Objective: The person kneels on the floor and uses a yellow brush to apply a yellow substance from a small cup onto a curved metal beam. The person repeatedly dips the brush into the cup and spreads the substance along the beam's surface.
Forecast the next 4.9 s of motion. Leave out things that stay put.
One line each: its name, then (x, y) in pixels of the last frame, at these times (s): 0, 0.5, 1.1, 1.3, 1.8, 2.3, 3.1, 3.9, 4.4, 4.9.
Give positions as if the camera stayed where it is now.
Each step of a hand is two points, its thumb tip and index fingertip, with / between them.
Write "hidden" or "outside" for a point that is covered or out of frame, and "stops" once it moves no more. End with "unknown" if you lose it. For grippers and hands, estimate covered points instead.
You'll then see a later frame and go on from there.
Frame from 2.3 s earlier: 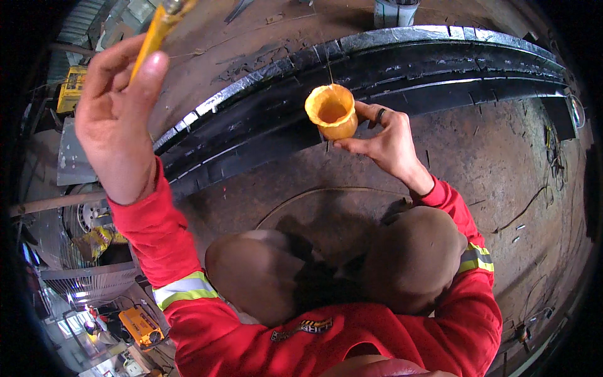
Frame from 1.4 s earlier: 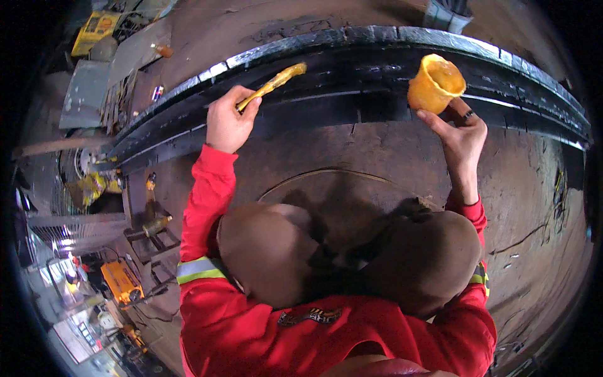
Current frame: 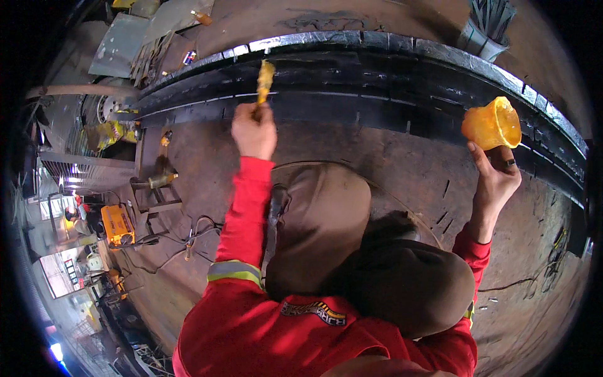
yellow paintbrush: (264, 87) (289, 84) (321, 87) (338, 85) (304, 80) (229, 87) (304, 75) (233, 90) (310, 78) (349, 82)
small yellow cup: (492, 124) (485, 129) (480, 132) (479, 132) (479, 133) (466, 123) (464, 123) (455, 115) (467, 127) (466, 136)
left hand: (263, 105)/(259, 110) (283, 101)/(278, 102) (317, 101)/(312, 104) (332, 100)/(324, 102) (295, 96)/(288, 99) (229, 106)/(226, 110) (290, 88)/(282, 88) (227, 101)/(224, 104) (305, 88)/(297, 89) (334, 89)/(329, 82)
right hand: (471, 144)/(488, 130) (464, 149)/(482, 134) (460, 153)/(477, 138) (459, 153)/(477, 138) (458, 153)/(475, 138) (447, 145)/(465, 129) (445, 145)/(459, 133) (437, 139)/(454, 123) (444, 151)/(463, 134) (442, 160)/(461, 144)

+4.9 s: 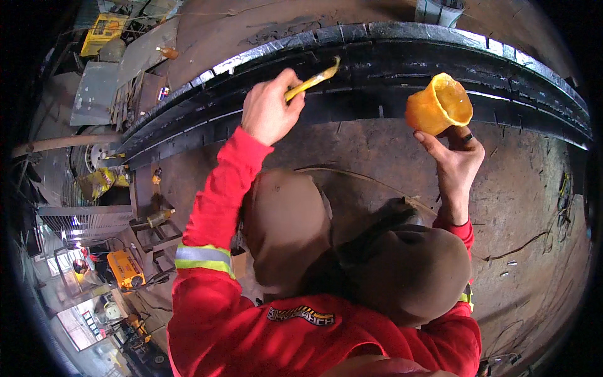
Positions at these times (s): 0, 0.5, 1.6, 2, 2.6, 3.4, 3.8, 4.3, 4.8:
yellow paintbrush: (313, 81) (306, 69) (321, 69) (313, 57) (315, 81) (275, 78) (259, 70) (304, 63) (256, 85)
small yellow cup: (439, 105) (436, 105) (429, 104) (425, 105) (427, 106) (424, 104) (419, 105) (418, 107) (424, 107)
left hand: (299, 92)/(293, 86) (293, 81)/(287, 76) (308, 78)/(299, 76) (293, 79)/(290, 76) (297, 94)/(289, 87) (264, 89)/(253, 94) (251, 82)/(243, 90) (287, 73)/(274, 81) (246, 98)/(239, 98)
right hand: (420, 134)/(437, 113) (417, 136)/(433, 113) (410, 134)/(428, 111) (407, 134)/(424, 113) (405, 136)/(424, 113) (404, 133)/(421, 113) (399, 135)/(416, 113) (399, 136)/(415, 114) (403, 135)/(421, 113)

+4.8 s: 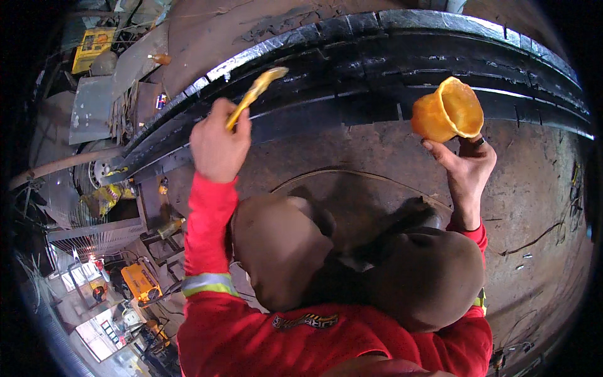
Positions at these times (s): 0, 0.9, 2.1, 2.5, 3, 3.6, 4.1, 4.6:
yellow paintbrush: (253, 93) (194, 139) (161, 132) (246, 120) (247, 112) (220, 79) (125, 77) (236, 99)
small yellow cup: (448, 110) (423, 32) (351, 70) (315, 100) (327, 91) (328, 88) (330, 87) (340, 80)
left hand: (244, 109)/(236, 110) (203, 154)/(201, 155) (159, 156)/(149, 153) (220, 131)/(224, 117) (218, 139)/(205, 126) (195, 123)/(178, 116) (122, 129)/(109, 125) (209, 130)/(192, 122)
right hand: (426, 143)/(444, 116) (418, 75)/(424, 48) (353, 112)/(365, 66) (339, 131)/(335, 77) (342, 127)/(348, 73) (347, 124)/(355, 74) (347, 124)/(356, 73) (353, 123)/(364, 70)

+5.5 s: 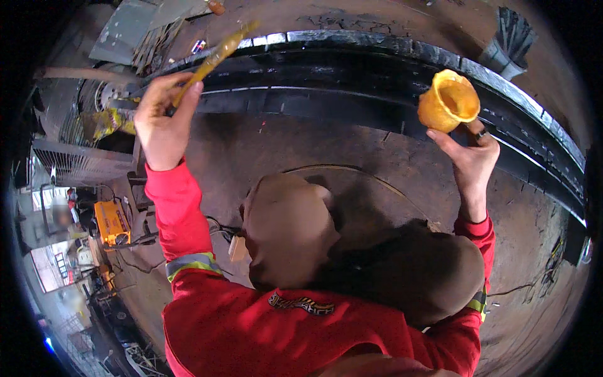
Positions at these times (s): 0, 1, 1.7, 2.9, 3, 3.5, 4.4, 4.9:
yellow paintbrush: (211, 62) (240, 78) (255, 81) (248, 87) (248, 85) (245, 77) (252, 76) (260, 80)
left hand: (199, 86)/(193, 76) (235, 84)/(227, 83) (252, 89)/(242, 89) (243, 99)/(233, 102) (244, 97)/(235, 99) (245, 92)/(236, 99) (248, 99)/(237, 96) (257, 89)/(249, 86)

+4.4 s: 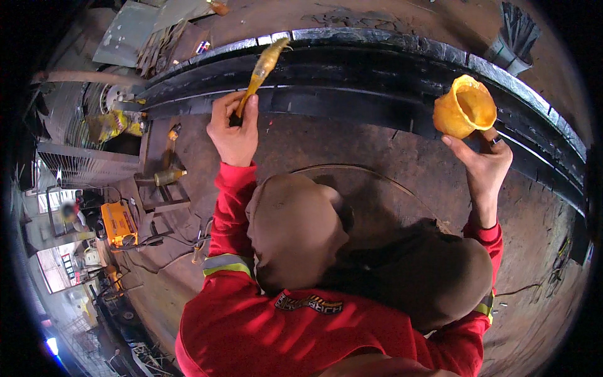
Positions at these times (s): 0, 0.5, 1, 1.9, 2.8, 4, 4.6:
yellow paintbrush: (259, 74) (268, 79) (273, 65) (272, 58) (279, 79) (268, 55) (272, 58)
small yellow cup: (464, 107) (464, 107) (465, 108) (466, 109) (461, 109) (459, 113) (456, 115)
left hand: (255, 97)/(244, 94) (264, 88)/(256, 85) (269, 76)/(260, 75) (256, 69)/(259, 63) (262, 91)/(265, 84) (253, 77)/(246, 70) (263, 72)/(256, 64)

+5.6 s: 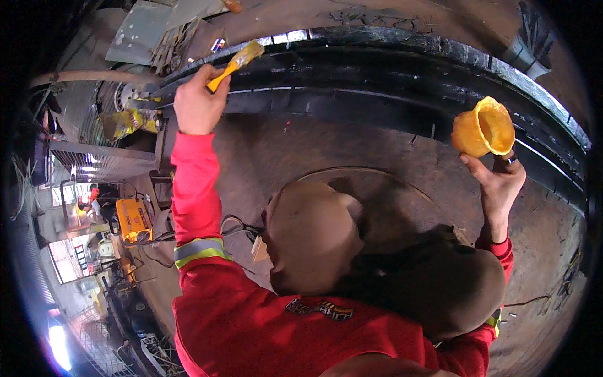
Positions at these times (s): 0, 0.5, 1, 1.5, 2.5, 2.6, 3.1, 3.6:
yellow paintbrush: (236, 64) (259, 80) (267, 69) (252, 77) (300, 68) (294, 72) (301, 80) (304, 72)
left hand: (229, 77)/(220, 73) (248, 93)/(241, 87) (254, 83)/(252, 78) (246, 94)/(244, 90) (288, 84)/(286, 77) (285, 92)/(281, 87) (289, 98)/(283, 94) (291, 93)/(284, 90)

